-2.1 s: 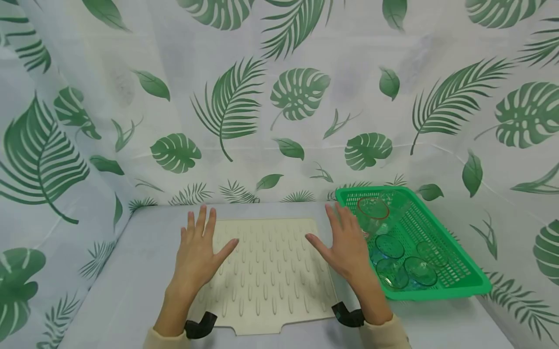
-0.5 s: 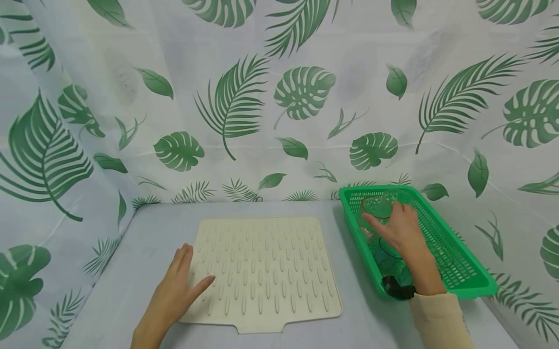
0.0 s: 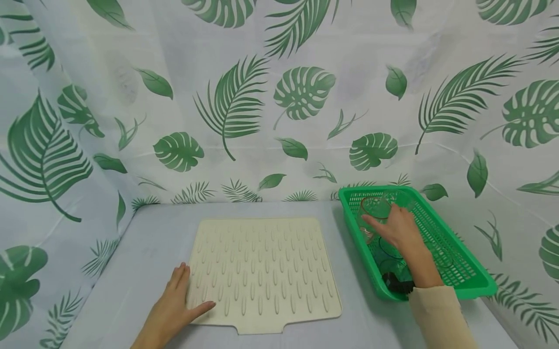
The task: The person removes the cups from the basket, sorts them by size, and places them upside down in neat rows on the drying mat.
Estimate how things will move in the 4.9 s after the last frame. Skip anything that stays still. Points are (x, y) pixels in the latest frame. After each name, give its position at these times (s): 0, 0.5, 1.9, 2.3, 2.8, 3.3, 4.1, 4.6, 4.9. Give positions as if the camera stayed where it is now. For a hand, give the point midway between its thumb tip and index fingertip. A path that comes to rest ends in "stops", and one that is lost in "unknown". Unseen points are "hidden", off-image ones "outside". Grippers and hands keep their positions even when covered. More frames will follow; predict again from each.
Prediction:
pink translucent cup: (373, 218) (372, 217) (369, 219) (371, 211) (373, 198) (353, 207) (324, 233) (315, 242) (312, 245)
left hand: (210, 282) (209, 296) (208, 300) (208, 300) (208, 299) (208, 299) (208, 299) (209, 297) (220, 271)
right hand: (387, 210) (385, 209) (379, 213) (383, 204) (388, 189) (370, 198) (337, 226) (327, 235) (323, 238)

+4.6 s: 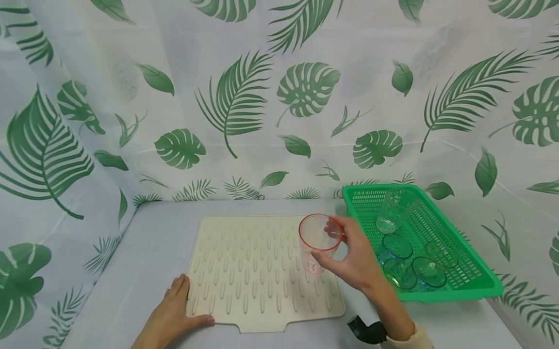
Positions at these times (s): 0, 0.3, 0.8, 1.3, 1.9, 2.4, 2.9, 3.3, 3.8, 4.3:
pink translucent cup: (318, 241) (315, 245) (302, 251) (289, 260) (283, 271) (284, 274) (282, 264) (282, 260) (276, 256) (273, 256)
left hand: (210, 295) (222, 270) (264, 253) (285, 256) (290, 263) (293, 268) (292, 255) (291, 251) (281, 249) (260, 258)
right hand: (331, 235) (327, 238) (314, 245) (299, 253) (293, 265) (295, 268) (294, 271) (286, 280) (289, 280) (308, 258)

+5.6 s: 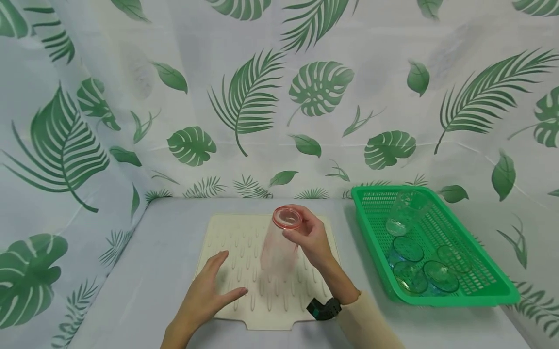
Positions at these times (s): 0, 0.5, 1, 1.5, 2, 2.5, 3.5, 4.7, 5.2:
pink translucent cup: (281, 240) (259, 230) (243, 223) (235, 220) (230, 218) stops
left hand: (247, 269) (219, 286) (218, 292) stops
right hand: (292, 219) (267, 210) (253, 203) (245, 203) (239, 203) (239, 204) (263, 191) (323, 169) (361, 168)

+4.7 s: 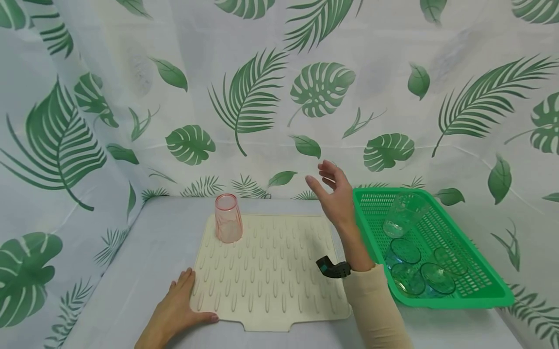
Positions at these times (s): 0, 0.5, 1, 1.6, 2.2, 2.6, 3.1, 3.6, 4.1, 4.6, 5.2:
clear colorless cup: (402, 215) (402, 215) (402, 215) (402, 215) (402, 215) (401, 214) (401, 215) (400, 213) (398, 205) (395, 194) (374, 192)
right hand: (324, 171) (362, 170) (398, 172) (414, 186) (425, 197) (417, 208) (421, 206) (419, 202) (414, 195) (414, 179) (391, 180)

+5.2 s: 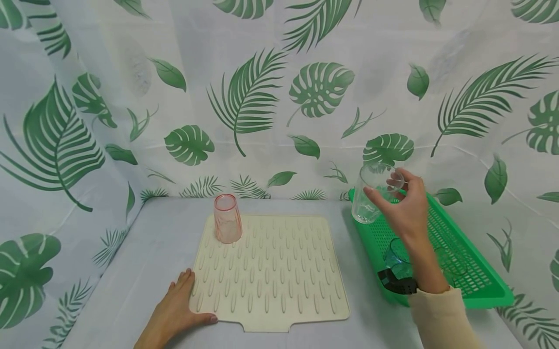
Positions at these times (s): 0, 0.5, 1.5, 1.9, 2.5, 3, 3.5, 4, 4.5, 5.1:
clear colorless cup: (373, 192) (346, 204) (310, 233) (304, 237) (296, 243) (290, 250) (289, 254) (289, 258) (290, 254) (289, 251)
right hand: (390, 179) (359, 194) (322, 224) (315, 227) (307, 236) (300, 243) (300, 247) (302, 252) (305, 253) (293, 268)

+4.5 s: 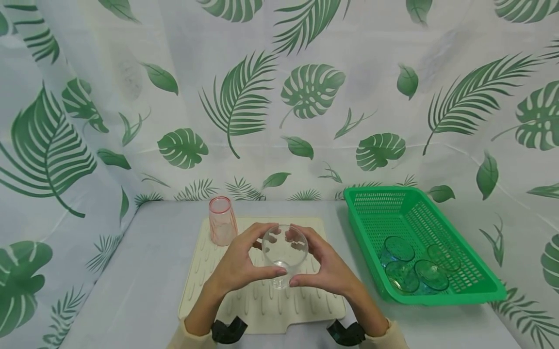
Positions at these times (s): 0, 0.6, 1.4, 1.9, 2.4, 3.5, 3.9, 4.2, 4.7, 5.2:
clear colorless cup: (284, 254) (283, 251) (275, 248) (280, 248) (282, 252) (277, 233) (272, 227) (266, 224) stops
left hand: (291, 247) (290, 243) (267, 247) (267, 263) (272, 273) (221, 286) (211, 295) (209, 296) unknown
right hand: (299, 253) (288, 269) (306, 257) (313, 239) (308, 232) (292, 214) (283, 209) (277, 206) stops

